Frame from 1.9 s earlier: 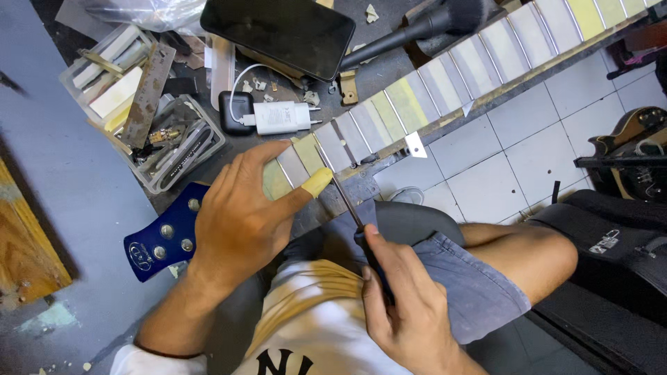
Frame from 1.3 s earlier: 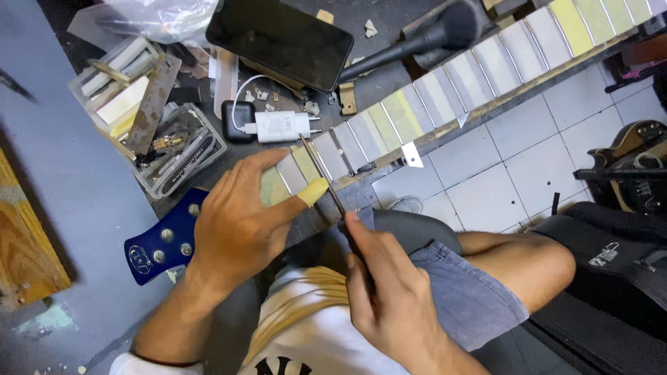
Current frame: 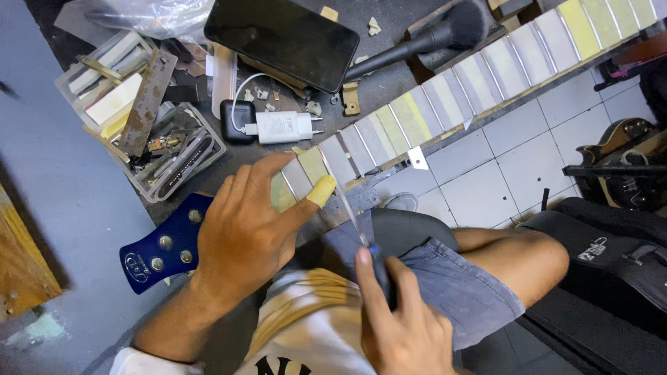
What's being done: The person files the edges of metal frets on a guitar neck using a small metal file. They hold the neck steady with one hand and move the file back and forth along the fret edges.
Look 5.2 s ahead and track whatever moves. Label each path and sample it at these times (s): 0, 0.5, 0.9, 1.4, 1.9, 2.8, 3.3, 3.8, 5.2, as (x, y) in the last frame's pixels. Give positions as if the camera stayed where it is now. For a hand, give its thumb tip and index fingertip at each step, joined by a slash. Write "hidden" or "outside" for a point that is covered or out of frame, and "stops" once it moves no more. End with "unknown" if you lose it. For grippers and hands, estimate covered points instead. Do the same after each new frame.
small metal file with black and blue handle: (364, 239) (368, 249) (371, 249) (372, 252) (363, 243) (356, 230) (349, 225) (344, 205) (404, 225)
left hand: (287, 203)/(322, 189) (287, 200)/(321, 187) (286, 200)/(316, 194) (293, 197)/(324, 191) (284, 207)/(323, 188) (291, 204)/(323, 192) (291, 204)/(323, 198) (281, 215)/(310, 204) (320, 216)/(313, 198)
right hand: (372, 293)/(357, 250) (381, 297)/(371, 251) (383, 294)/(377, 249) (381, 296)/(375, 262) (375, 293)/(369, 250) (373, 281)/(363, 239) (363, 277)/(357, 238) (354, 259)/(356, 210) (421, 269)/(421, 223)

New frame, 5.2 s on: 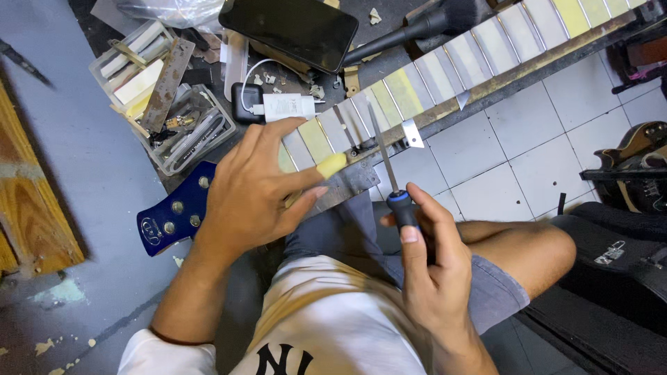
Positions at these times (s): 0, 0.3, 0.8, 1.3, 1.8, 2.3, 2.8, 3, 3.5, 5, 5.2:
small metal file with black and blue handle: (395, 189) (382, 194) (367, 219) (371, 222) (349, 175) (338, 157) (370, 222) (342, 155) (348, 170) (341, 160) (367, 217)
left hand: (318, 183)/(312, 165) (308, 183)/(304, 185) (296, 162)/(310, 172) (278, 180)/(326, 153) (283, 176)/(321, 156) (293, 169)/(312, 164) (289, 171)/(327, 161) (296, 167)/(309, 168) (298, 168)/(304, 165) (306, 167)/(305, 163) (304, 174)/(308, 172)
right hand: (410, 229)/(412, 189) (397, 240)/(404, 196) (381, 260)/(378, 224) (393, 249)/(392, 213) (370, 219)/(365, 181) (352, 205)/(351, 156) (395, 248)/(388, 215) (358, 210)/(356, 164) (361, 217)/(361, 171) (354, 215)/(353, 166) (379, 252)/(368, 210)

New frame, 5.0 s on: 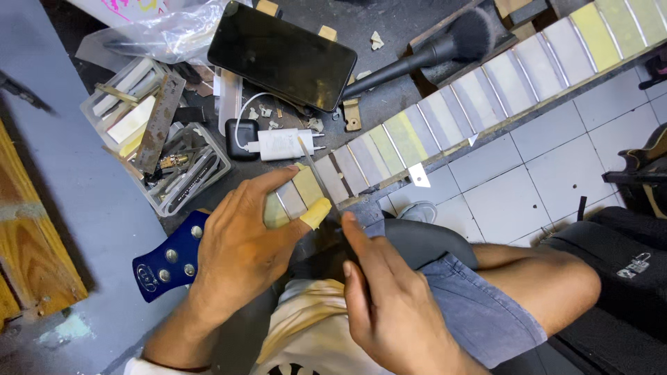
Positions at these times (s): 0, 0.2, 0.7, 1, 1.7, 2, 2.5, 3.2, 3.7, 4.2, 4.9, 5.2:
small metal file with black and blue handle: (338, 214) (367, 273) (369, 279) (333, 207) (351, 265) (367, 280) (358, 248) (366, 268) (379, 236) (357, 267) (334, 212) (367, 276)
left hand: (300, 219)/(299, 217) (299, 224)/(304, 224) (292, 221)/(308, 216) (290, 224)/(299, 223) (310, 226)/(297, 227) (282, 215)/(321, 204) (291, 229)/(308, 223) (296, 218)/(305, 222) (307, 219)/(290, 213) (299, 223)/(303, 223) (297, 220)/(304, 217) (290, 219)/(307, 214)
right hand: (352, 274)/(350, 221) (380, 312)/(368, 267) (382, 312)/(371, 265) (344, 262)/(343, 204) (364, 317)/(359, 280) (374, 327)/(365, 288) (369, 310)/(357, 258) (373, 328)/(358, 268) (385, 285)/(400, 245) (363, 314)/(357, 283) (364, 289)/(346, 239) (386, 316)/(359, 277)

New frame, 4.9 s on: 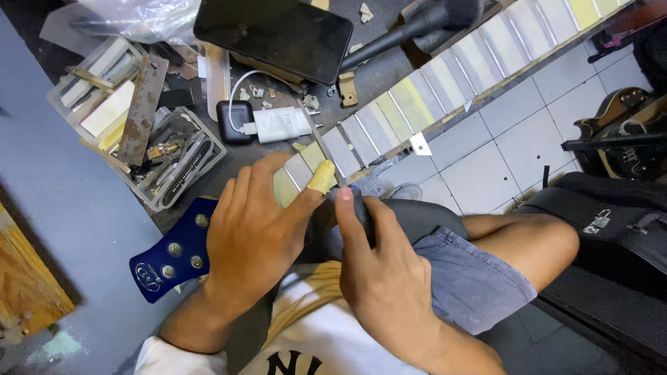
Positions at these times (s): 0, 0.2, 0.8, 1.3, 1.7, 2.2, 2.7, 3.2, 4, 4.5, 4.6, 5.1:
small metal file with black and blue handle: (343, 184) (382, 243) (349, 190) (373, 233) (377, 238) (385, 219) (370, 222) (353, 195) (373, 228) (360, 204) (344, 178) (377, 234)
left hand: (309, 193)/(317, 189) (300, 193)/(318, 187) (310, 195)/(316, 192) (310, 191)/(322, 187) (310, 189)/(321, 182) (311, 193)/(309, 201) (312, 193)/(324, 183) (313, 195)/(327, 181) (309, 199)/(328, 184) (310, 194)/(330, 180) (300, 192)/(326, 181) (299, 199)/(322, 188)
right hand: (379, 257)/(359, 209) (405, 278)/(376, 244) (376, 255)/(351, 217) (387, 275)/(374, 237) (391, 282)/(381, 239) (398, 258)/(401, 226) (379, 267)/(378, 236) (382, 252)/(370, 205) (386, 274)/(378, 237) (372, 258)/(375, 213) (360, 232)/(357, 184) (391, 277)/(382, 240)

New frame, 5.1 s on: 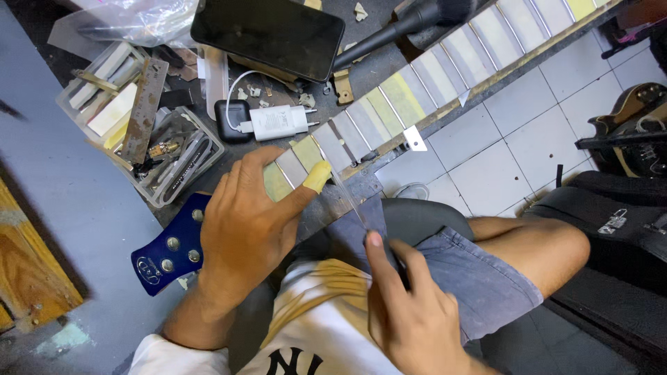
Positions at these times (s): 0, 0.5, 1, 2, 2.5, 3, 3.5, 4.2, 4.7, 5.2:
small metal file with black and blue handle: (368, 229) (351, 203) (436, 168) (384, 208) (362, 215) (339, 179) (336, 169) (334, 171) (345, 174) (358, 204)
left hand: (290, 195)/(312, 183) (295, 195)/(311, 183) (310, 187)/(296, 171) (300, 207)/(304, 220) (291, 185)/(318, 176) (285, 197)/(311, 183) (281, 194)/(311, 176) (291, 184)/(313, 172) (297, 190)/(305, 193) (307, 181)/(311, 181)
right hand: (383, 272)/(372, 234) (375, 263)/(360, 218) (437, 220)/(450, 181) (408, 252)/(408, 210) (385, 252)/(368, 220) (368, 228)/(358, 183) (357, 217)/(346, 168) (356, 233)/(344, 179) (364, 223)/(358, 171) (388, 244)/(371, 216)

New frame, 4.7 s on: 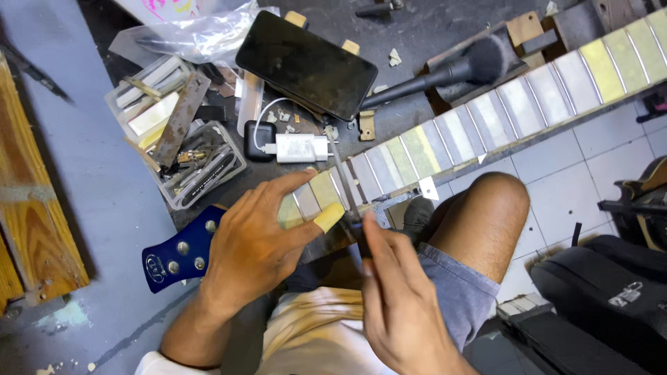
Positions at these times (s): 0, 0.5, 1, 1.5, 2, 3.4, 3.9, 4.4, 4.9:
small metal file with black and blue handle: (355, 216) (362, 245) (351, 219) (373, 272) (367, 262) (368, 261) (353, 223) (367, 207) (457, 227)
left hand: (307, 221)/(314, 226) (318, 215)/(322, 216) (292, 218)/(334, 206) (309, 209)/(324, 216) (304, 207)/(329, 211) (314, 216)/(316, 220) (300, 216)/(318, 212) (311, 215)/(310, 221) (324, 216)/(307, 197)
right hand: (366, 265)/(368, 215) (386, 290)/(374, 259) (363, 280)/(361, 229) (394, 309)/(382, 277) (399, 300)/(383, 268) (409, 294)/(394, 263) (375, 279)/(364, 230) (388, 259)/(382, 208) (471, 282)/(477, 233)

